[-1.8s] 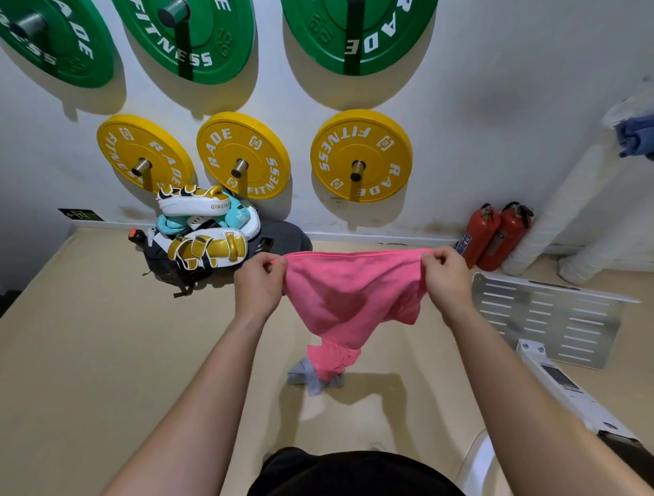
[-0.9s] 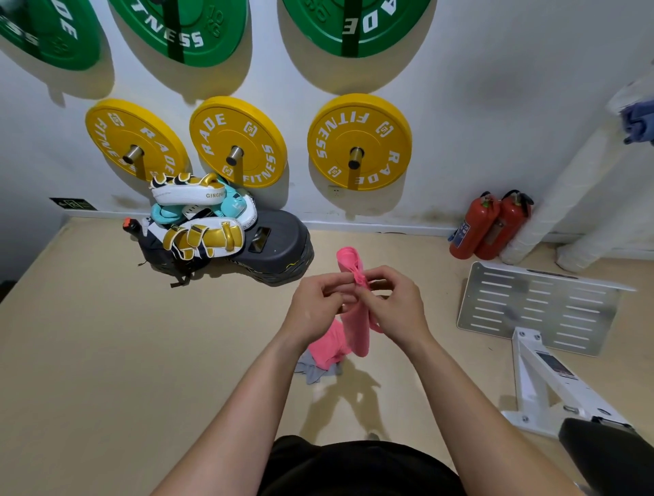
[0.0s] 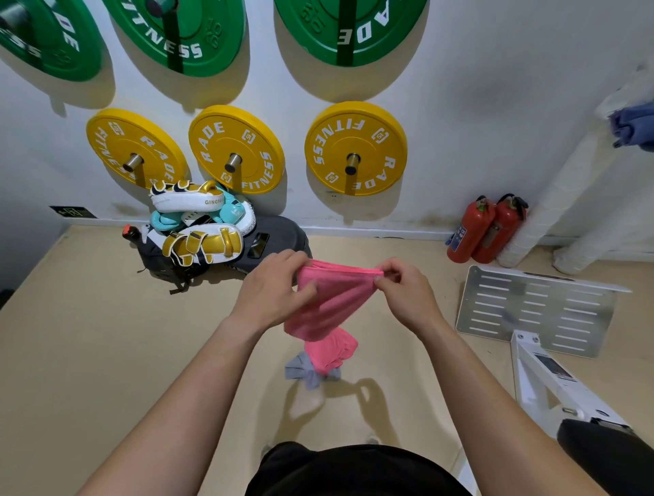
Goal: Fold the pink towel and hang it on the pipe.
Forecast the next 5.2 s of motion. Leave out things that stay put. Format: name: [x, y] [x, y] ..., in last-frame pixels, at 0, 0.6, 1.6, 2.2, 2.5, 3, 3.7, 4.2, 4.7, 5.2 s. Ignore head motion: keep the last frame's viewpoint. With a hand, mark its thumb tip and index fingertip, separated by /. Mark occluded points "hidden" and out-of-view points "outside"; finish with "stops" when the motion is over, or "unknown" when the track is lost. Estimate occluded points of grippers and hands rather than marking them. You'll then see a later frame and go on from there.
pink towel: [331, 295] [344, 291] [337, 268] [324, 248] [331, 256] [342, 271] [336, 277] [331, 282] [326, 282] [318, 272]
left hand: [315, 282]/[305, 278] [311, 272]/[309, 247] [335, 289]/[328, 279] [245, 247]/[256, 250] [250, 245]/[245, 259] [277, 245]/[283, 261] [337, 249]/[343, 259] [320, 266]/[327, 264] [286, 244]/[287, 251] [283, 245]/[282, 256]
right hand: [378, 279]/[373, 279] [382, 253]/[381, 255] [310, 199]/[314, 206] [407, 202]/[409, 217] [416, 215]/[418, 227] [399, 234]/[395, 243] [345, 276]/[324, 263] [341, 296]/[355, 240] [356, 270]/[350, 264] [350, 238]/[352, 255]

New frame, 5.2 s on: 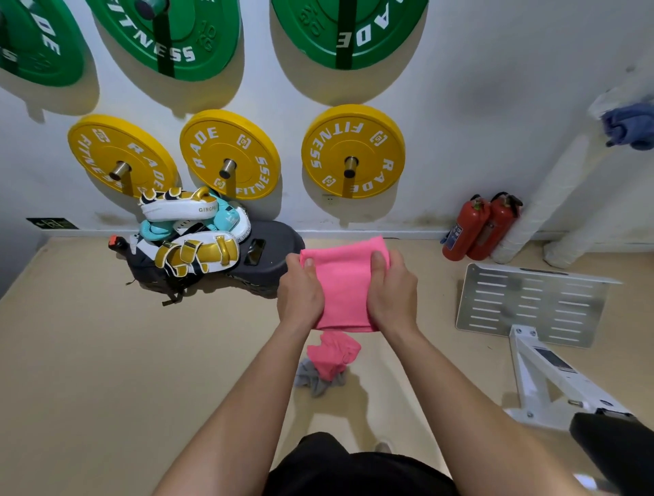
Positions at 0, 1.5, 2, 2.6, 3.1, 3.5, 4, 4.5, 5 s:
pink towel: [344, 285] outside outside outside outside outside outside outside outside
left hand: [305, 259]/[304, 270] [624, 71]/[611, 79] outside outside outside outside outside outside outside
right hand: [379, 250]/[380, 267] outside outside outside outside outside outside outside outside

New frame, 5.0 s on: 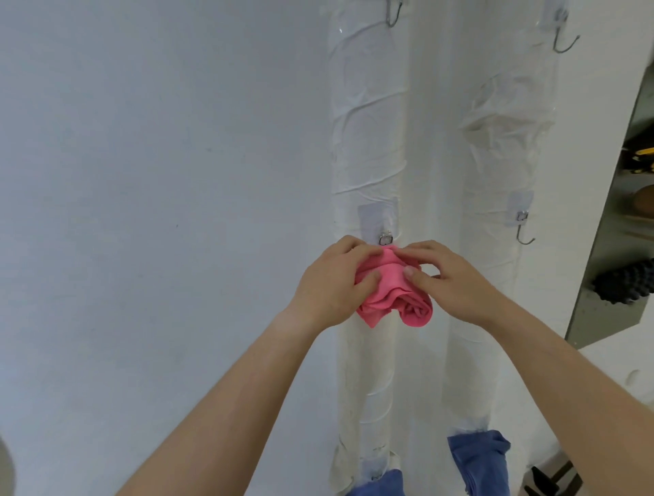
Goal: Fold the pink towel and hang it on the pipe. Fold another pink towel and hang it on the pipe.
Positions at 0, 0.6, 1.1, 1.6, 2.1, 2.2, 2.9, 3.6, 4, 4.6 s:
pink towel: [392, 285] [407, 288] [370, 304] [341, 353] hidden hidden hidden hidden hidden hidden
left hand: [377, 271]/[380, 249] [386, 270]/[386, 250] [316, 300]/[298, 266] outside unknown
right hand: [403, 270]/[393, 249] [414, 262]/[405, 239] [374, 290]/[364, 263] outside unknown

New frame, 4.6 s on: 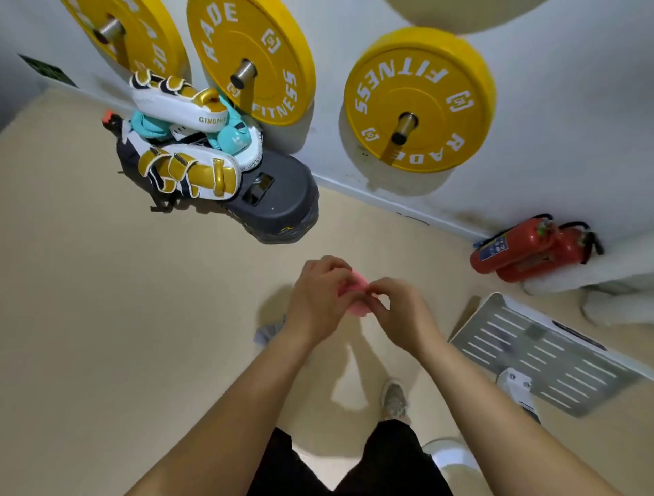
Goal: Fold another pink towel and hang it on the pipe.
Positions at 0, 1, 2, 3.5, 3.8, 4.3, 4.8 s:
pink towel: [357, 292] [433, 268] [430, 243] [413, 346] [405, 321] [405, 331] [409, 326]
left hand: [363, 290]/[359, 286] [382, 215]/[382, 221] [357, 219]/[361, 218] [383, 248]/[385, 252] [359, 247]/[364, 253] [333, 236]/[337, 240] [330, 255]/[329, 260]
right hand: [363, 297]/[361, 301] [499, 251]/[512, 251] [511, 196]/[517, 213] [446, 363]/[461, 351] [459, 354]/[474, 360] [480, 369]/[529, 371] [510, 342]/[546, 365]

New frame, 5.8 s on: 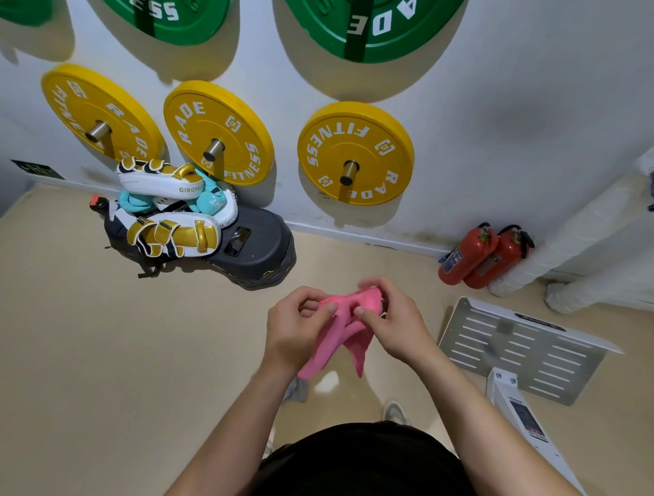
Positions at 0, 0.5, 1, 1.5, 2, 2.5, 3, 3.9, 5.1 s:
pink towel: [341, 325] [347, 327] [333, 332] [340, 339] [337, 344] [338, 310] [346, 303] [331, 326] [338, 331]
left hand: [334, 306]/[331, 305] [332, 303]/[338, 296] [336, 304]/[340, 299] [335, 304]/[339, 304] [334, 306]/[342, 297] [292, 332]/[293, 327] [274, 319]/[276, 312] [324, 299]/[321, 303] [292, 327]/[298, 312]
right hand: [359, 311]/[358, 291] [349, 300]/[340, 291] [348, 299]/[344, 299] [344, 305]/[339, 301] [346, 297]/[341, 300] [379, 251]/[375, 254] [413, 245]/[410, 247] [335, 299]/[334, 301] [345, 293]/[340, 291]

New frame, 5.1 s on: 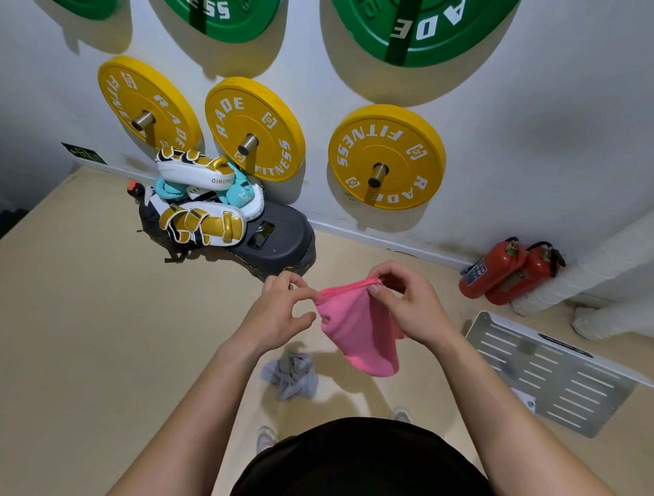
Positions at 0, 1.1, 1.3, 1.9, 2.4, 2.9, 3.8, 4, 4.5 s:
pink towel: [361, 324] [368, 298] [349, 304] [339, 298] [360, 289] [361, 266] [360, 280] stops
left hand: [315, 316]/[322, 303] [338, 306]/[334, 296] [337, 287]/[336, 283] [356, 272]/[358, 262] [350, 279]/[345, 266] [283, 275]/[288, 270] [301, 278]/[285, 259] [297, 287]/[292, 278] [277, 260]/[275, 269]
right hand: [372, 287]/[367, 284] [398, 271]/[396, 268] [395, 275]/[393, 275] [372, 289]/[363, 257] [339, 244]/[343, 244] [441, 211]/[443, 221] [434, 235]/[431, 249] [430, 235]/[424, 243] [435, 241]/[436, 256]

